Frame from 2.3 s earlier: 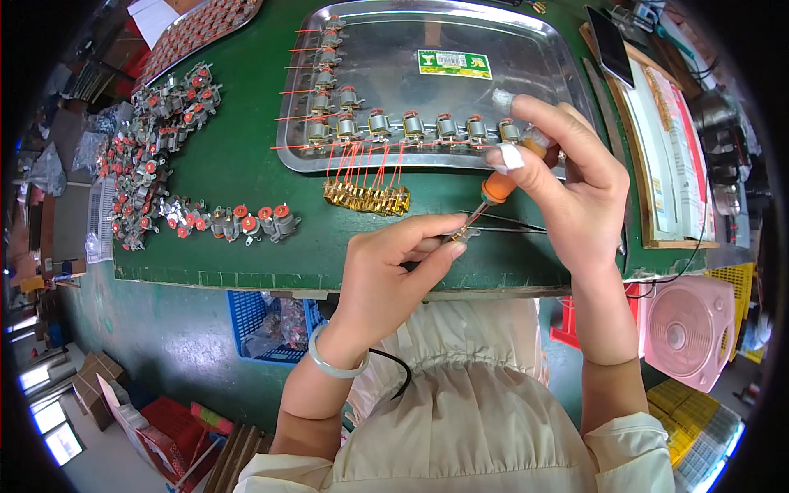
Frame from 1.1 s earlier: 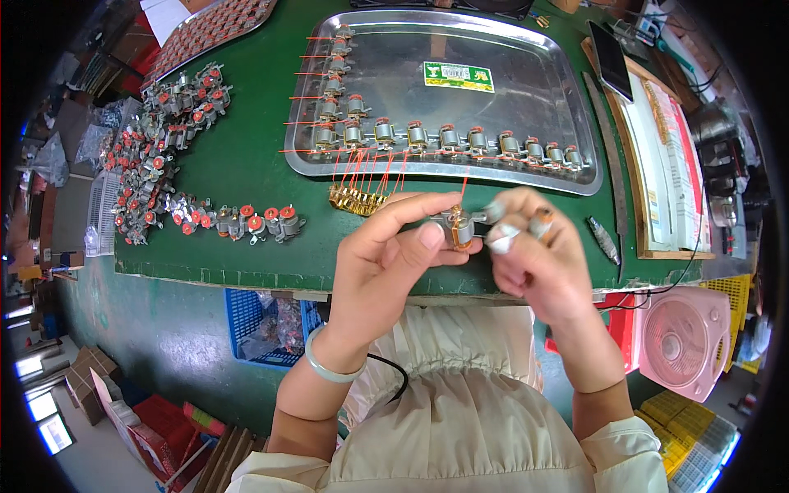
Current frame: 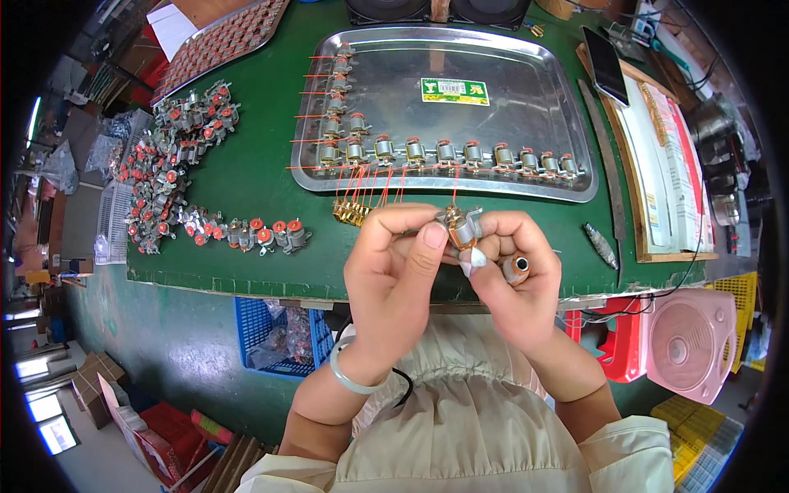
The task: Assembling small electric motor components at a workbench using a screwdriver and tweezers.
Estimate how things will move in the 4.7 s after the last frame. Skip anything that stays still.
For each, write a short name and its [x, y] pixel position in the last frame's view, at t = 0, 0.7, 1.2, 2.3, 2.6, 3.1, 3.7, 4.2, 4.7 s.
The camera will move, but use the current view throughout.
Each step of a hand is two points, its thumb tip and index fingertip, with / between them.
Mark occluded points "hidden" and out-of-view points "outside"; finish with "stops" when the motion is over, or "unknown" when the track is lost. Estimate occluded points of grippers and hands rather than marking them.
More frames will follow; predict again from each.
orange-handled screwdriver: [515, 267] [496, 266] [508, 254] [539, 270] [539, 243] [497, 252] [418, 124] [414, 130] [385, 206]
metal tweezers: [502, 242] [502, 242] hidden [473, 252] [486, 273] [456, 236] [492, 246] [492, 246] hidden
small silver motor with red cap: [461, 228] [449, 218] [444, 217] [442, 217] [447, 229] [413, 216] [389, 118] stops
left hand: [436, 232]/[435, 218] [422, 225]/[420, 216] [419, 228]/[416, 212] [437, 247]/[417, 219] [439, 259]/[417, 227] [407, 246]/[378, 212] [296, 241]/[283, 209] [305, 252]/[299, 220] [310, 243]/[303, 218]
right hand: [464, 260]/[473, 229] [455, 249]/[469, 220] [464, 253]/[469, 220] [497, 274]/[484, 249] [498, 282]/[475, 276] [468, 252]/[465, 219] [420, 125]/[411, 110] [421, 126]/[415, 120] [375, 205]/[354, 177]

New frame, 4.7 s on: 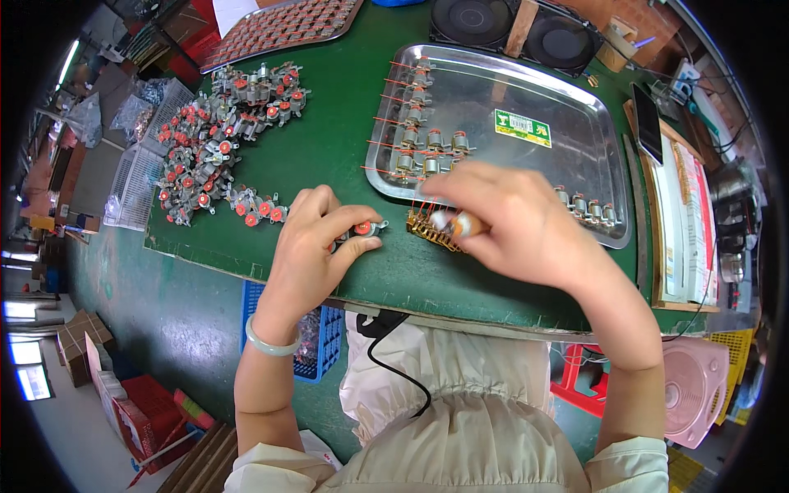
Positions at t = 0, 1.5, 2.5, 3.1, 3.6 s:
orange-handled screwdriver: [466, 226] [540, 251] [500, 258] [550, 240] [546, 225]
small silver motor with red cap: [366, 229] [477, 238] [395, 230] [484, 253] [482, 240]
brass bracket with red wire: hidden hidden [470, 239] [499, 241] [489, 229]
left hand: [371, 246]/[370, 221] [464, 263]/[464, 224] [379, 233]/[380, 215] [474, 253]/[469, 234] [473, 238]/[469, 223]
right hand: [455, 222]/[442, 192] [502, 247]/[492, 227] [489, 261]/[489, 208] [516, 254]/[511, 197] [508, 236]/[506, 193]

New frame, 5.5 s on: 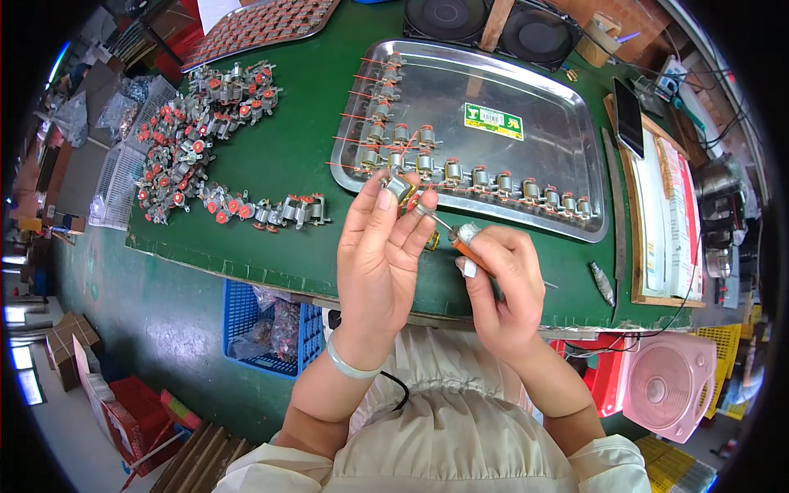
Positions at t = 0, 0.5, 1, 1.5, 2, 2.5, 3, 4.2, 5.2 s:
orange-handled screwdriver: [469, 249] [462, 251] [472, 266] [480, 271] [563, 249] [533, 220] [529, 216] [525, 217] [529, 224]
small silver motor with red cap: [398, 190] [396, 195] [404, 204] [414, 214] [457, 249] [470, 264] stops
brass bracket with red wire: [406, 194] [404, 200] [413, 210] [422, 221] [463, 247] [471, 264] stops
right hand: [474, 262]/[470, 236] [478, 265]/[472, 236] [501, 249]/[459, 266] [508, 239]/[470, 269] [554, 250]/[565, 212] [530, 230]/[551, 171] [521, 218]/[537, 165] [545, 214]/[533, 156] [509, 202]/[539, 227]

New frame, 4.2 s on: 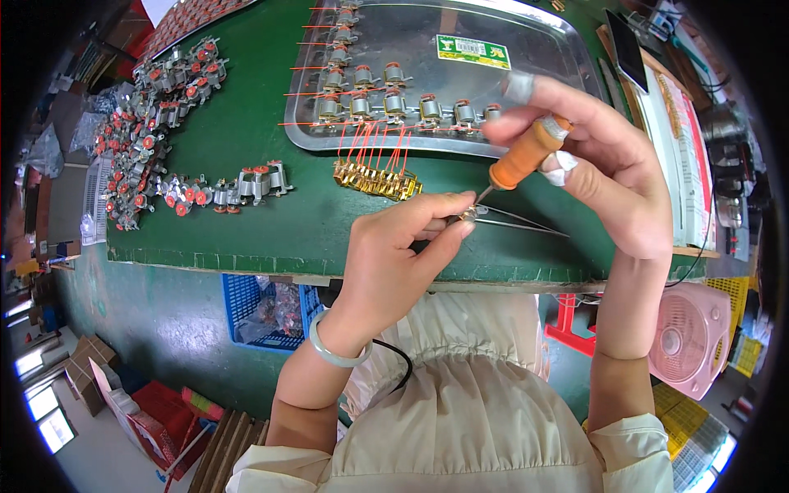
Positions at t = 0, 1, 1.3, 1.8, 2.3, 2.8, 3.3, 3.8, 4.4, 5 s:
orange-handled screwdriver: [526, 154] [531, 163] [578, 191] [565, 195] [558, 222] [533, 245] [549, 193] [544, 231] [540, 226] [537, 220]
metal tweezers: [520, 222] [520, 222] [520, 222] hidden hidden hidden hidden hidden hidden [497, 201]
small silver motor with red cap: [466, 214] [466, 215] [466, 197] [474, 210] [474, 198] [477, 184] [479, 184] [485, 175] [470, 171] [451, 153]
brass bracket with red wire: [469, 214] [467, 215] [467, 191] [469, 199] [465, 190] [471, 182] [472, 179] [476, 172] [461, 166] [450, 167]
left hand: [461, 230]/[464, 197] [459, 230]/[466, 198] [452, 209]/[454, 164] [441, 188]/[465, 167] [444, 184]/[461, 174] [454, 196]/[442, 179] [452, 189]/[447, 172] [460, 186]/[451, 168] [448, 182]/[439, 165] [423, 169]/[418, 150]
right hand: [552, 148]/[527, 78] [503, 137]/[544, 167] [528, 186]/[530, 172] [514, 177]/[501, 164] [503, 214]/[501, 187] [487, 219]/[485, 194] [503, 203]/[491, 210] [503, 206]/[499, 185] [475, 206]/[491, 180] [524, 232]/[530, 199]

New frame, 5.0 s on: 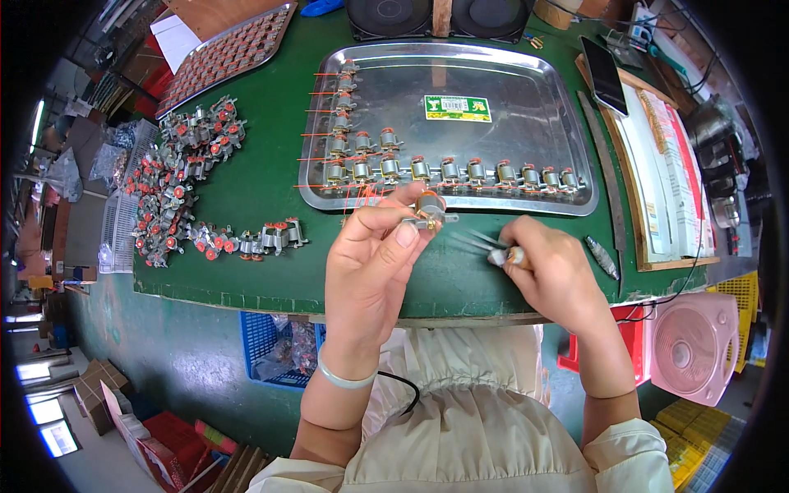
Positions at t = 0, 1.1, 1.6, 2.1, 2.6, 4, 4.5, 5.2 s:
orange-handled screwdriver: [519, 258] [540, 286] [545, 250] [556, 272] [486, 269] [443, 145] [432, 155] [342, 245]
metal tweezers: [483, 244] [480, 258] [496, 273] [497, 267] hidden [515, 256] [515, 256] hidden
small silver motor with red cap: [430, 211] [437, 223] [448, 227] [431, 217] [426, 227] [420, 137] stops
small silver motor with red cap: [293, 232] [293, 232] [293, 232] [293, 232] [293, 232] [293, 232] [306, 244] [306, 251]
brass bracket with red wire: [430, 222] [439, 238] [440, 239] [425, 232] [424, 243] hidden hidden [417, 151]
left hand: [408, 226]/[404, 209] [443, 253]/[421, 230] [446, 258]/[422, 228] [433, 247]/[406, 219] [427, 259]/[405, 230] [268, 246]/[253, 212] [294, 267]/[295, 232] [324, 264]/[286, 220]
right hand: [509, 269]/[510, 240] [500, 287]/[489, 259] [508, 283]/[482, 273] [519, 281]/[506, 264] [463, 267]/[463, 241] [456, 144]/[441, 137] [434, 162]/[432, 152] [315, 279]/[336, 252]

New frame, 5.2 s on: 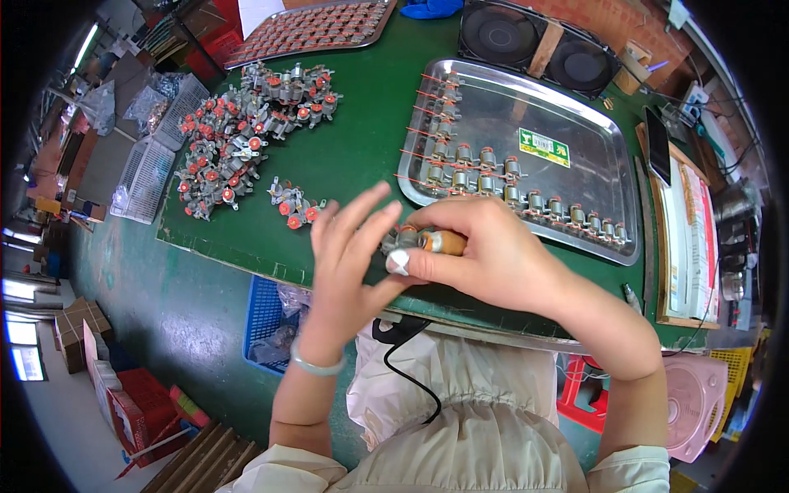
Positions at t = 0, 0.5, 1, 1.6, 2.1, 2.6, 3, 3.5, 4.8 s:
orange-handled screwdriver: [441, 243] [476, 269] [486, 259] [528, 268] [557, 260] [557, 252] [564, 252] [574, 264] [552, 289]
small silver motor with red cap: [402, 240] [423, 246] [450, 243] [424, 226] [482, 261] [504, 257] [512, 257] [518, 255] [517, 226]
brass bracket with red wire: hidden hidden hidden [490, 254] [514, 251] [510, 246] [520, 246] [524, 248] [523, 232]
left hand: [407, 258]/[392, 204] [418, 260]/[418, 214] [435, 251]/[441, 224] [415, 235]/[411, 205] [467, 262]/[464, 243] [495, 251]/[492, 234] [506, 251]/[501, 237] [514, 260]/[506, 243] [504, 236]/[499, 195]
right hand: [410, 270]/[428, 249] [460, 258]/[448, 231] [479, 265]/[489, 243] [507, 267]/[512, 228] [524, 268]/[530, 215] [524, 261]/[521, 216] [535, 262]/[533, 215] [544, 264]/[552, 227] [561, 304]/[564, 279]

